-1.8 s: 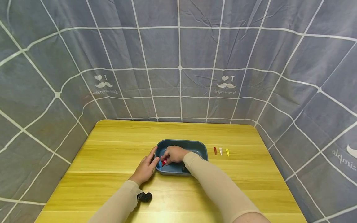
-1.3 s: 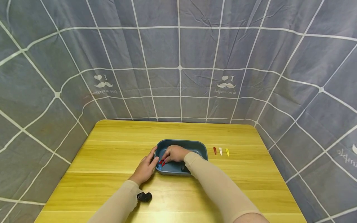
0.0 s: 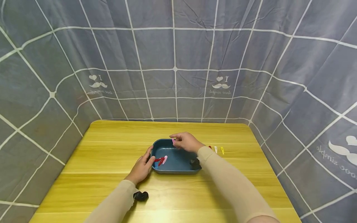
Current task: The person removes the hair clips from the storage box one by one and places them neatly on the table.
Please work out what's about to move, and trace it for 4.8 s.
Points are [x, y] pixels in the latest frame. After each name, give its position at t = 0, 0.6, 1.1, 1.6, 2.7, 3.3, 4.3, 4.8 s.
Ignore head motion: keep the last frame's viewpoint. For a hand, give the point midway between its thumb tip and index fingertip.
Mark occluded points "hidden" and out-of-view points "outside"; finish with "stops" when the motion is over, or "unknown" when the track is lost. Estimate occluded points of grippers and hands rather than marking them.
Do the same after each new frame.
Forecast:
purple-pink hair clip: [174, 141] [179, 135] [187, 134] [199, 132] [227, 140] [231, 147] stops
right hand: [169, 141] [174, 136] [183, 134] [194, 130] [225, 138] [228, 147] stops

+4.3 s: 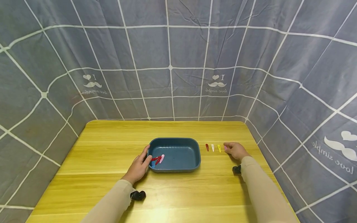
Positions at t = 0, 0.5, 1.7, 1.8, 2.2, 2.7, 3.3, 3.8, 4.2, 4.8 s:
dark red hair clip: [155, 159] [155, 159] [155, 159] [155, 159] [155, 159] [155, 159] [155, 159] [156, 158] [160, 157] [165, 144]
right hand: [223, 147] [222, 147] [195, 133] [184, 135] [160, 150] [157, 159] [158, 159] [156, 161] [157, 160] [163, 146]

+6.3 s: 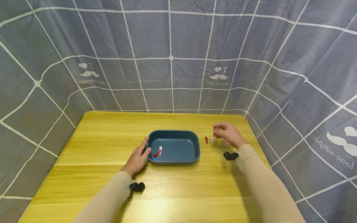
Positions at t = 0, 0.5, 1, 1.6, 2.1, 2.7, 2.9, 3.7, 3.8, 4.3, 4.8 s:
dark red hair clip: [214, 131] [226, 140] [231, 143] [229, 142] stops
right hand: [212, 130] [223, 138] [229, 142] [227, 141] [227, 141] [227, 134] [211, 127] [154, 143] [152, 146] [153, 153] [155, 153]

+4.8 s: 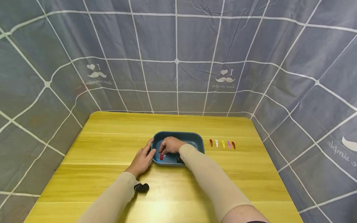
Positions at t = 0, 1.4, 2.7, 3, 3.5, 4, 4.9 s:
light pink hair clip: hidden [164, 151] [176, 136] [191, 127] [230, 129] [241, 140] [239, 145]
right hand: [159, 154] [162, 152] [174, 136] [188, 127] [227, 129] [239, 139] [237, 144]

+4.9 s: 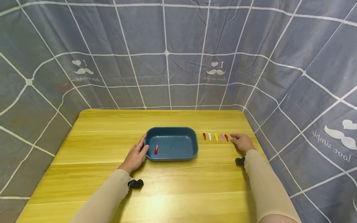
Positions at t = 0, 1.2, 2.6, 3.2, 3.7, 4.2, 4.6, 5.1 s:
right hand: [229, 137] [229, 138] [195, 123] [162, 133] [152, 149] [154, 154] stops

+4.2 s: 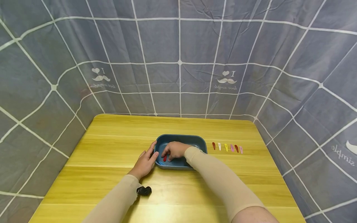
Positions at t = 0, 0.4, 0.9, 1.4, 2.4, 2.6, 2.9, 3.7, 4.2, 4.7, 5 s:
bright red hair clip: [165, 158] [166, 156] [165, 155] [167, 150] [191, 131] [197, 130] [208, 128] [238, 133] [248, 145] [247, 148] [247, 149]
right hand: [163, 160] [160, 160] [161, 160] [164, 153] [187, 133] [194, 130] [205, 128] [235, 133] [245, 145] [245, 149] [245, 150]

